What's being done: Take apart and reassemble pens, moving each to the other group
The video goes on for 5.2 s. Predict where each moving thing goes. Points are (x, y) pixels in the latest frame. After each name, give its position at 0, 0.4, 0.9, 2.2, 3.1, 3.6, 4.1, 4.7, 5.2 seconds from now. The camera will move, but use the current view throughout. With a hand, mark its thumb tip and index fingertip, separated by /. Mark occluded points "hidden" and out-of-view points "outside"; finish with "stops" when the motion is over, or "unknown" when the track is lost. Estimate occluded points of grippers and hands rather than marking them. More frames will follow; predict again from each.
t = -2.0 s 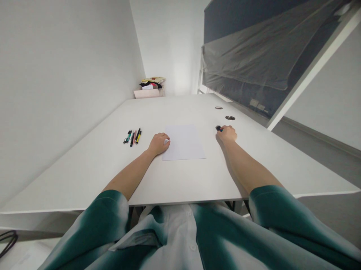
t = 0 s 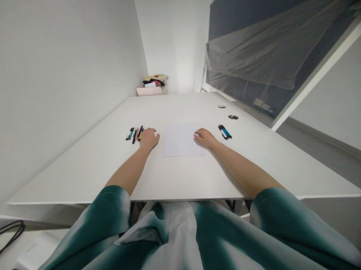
yellow and black pen: (140, 136) (139, 138) (149, 132) (175, 131) (182, 134) stops
left hand: (158, 134)/(156, 132) (156, 135)/(151, 131) (151, 137)/(153, 130) (165, 134)/(168, 126) (172, 136)/(172, 135) stops

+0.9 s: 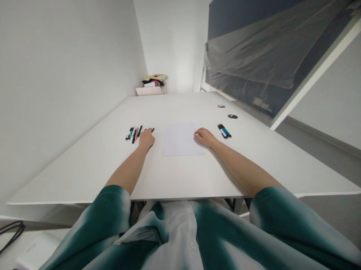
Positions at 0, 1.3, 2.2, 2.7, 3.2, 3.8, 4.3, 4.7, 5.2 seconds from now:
yellow and black pen: (149, 132) (175, 130) (182, 133) stops
left hand: (150, 137)/(152, 130) (164, 134)/(168, 125) (172, 135)/(172, 134) (172, 135)/(170, 134) (171, 134)/(169, 133) stops

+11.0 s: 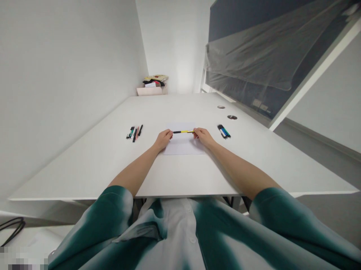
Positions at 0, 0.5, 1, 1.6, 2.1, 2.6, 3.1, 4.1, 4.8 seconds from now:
left hand: (171, 131)/(172, 137) (173, 132)/(172, 139) (174, 135)/(175, 132) (177, 137)/(177, 138) (176, 139)/(178, 137) (177, 137)/(178, 137) (177, 139)/(178, 138) (176, 137)/(177, 136) (171, 140)/(174, 139)
right hand: (192, 128)/(193, 135) (191, 134)/(191, 132) (188, 135)/(186, 136) stops

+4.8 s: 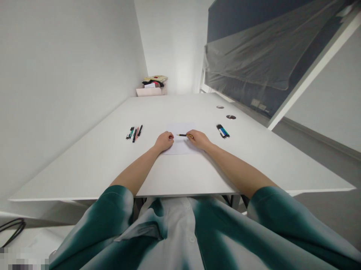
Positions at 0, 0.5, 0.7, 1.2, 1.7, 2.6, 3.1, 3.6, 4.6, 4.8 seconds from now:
yellow and black pen: (187, 136) (187, 136) (187, 136) (188, 136) (201, 132) (188, 138) stops
thin ink refill: (178, 135) (178, 136) (177, 136) (177, 136) (178, 134) (178, 137) (180, 138) (186, 141) stops
right hand: (187, 136)/(185, 136) (187, 137)/(185, 137) (187, 137)/(184, 137) (188, 137)/(185, 137) (203, 133)/(200, 132) (188, 138)/(185, 136) (184, 139)/(182, 139) (189, 139)/(187, 139) (192, 135)/(190, 136) (199, 133)/(198, 133)

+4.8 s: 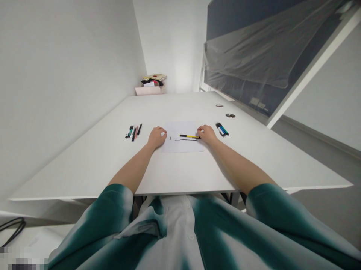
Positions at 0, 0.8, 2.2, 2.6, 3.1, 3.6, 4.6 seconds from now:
left hand: (165, 134)/(167, 134) (164, 136)/(164, 135) (175, 141)/(176, 141) (175, 141)/(176, 141) (175, 140)/(176, 141) (175, 139)/(177, 141) (178, 139)/(180, 140)
right hand: (199, 132)/(197, 132) (201, 132)/(198, 133) (187, 137)/(186, 138) (187, 139)/(186, 140) (186, 139)/(185, 140) (185, 139)/(184, 140) (185, 139)/(181, 140)

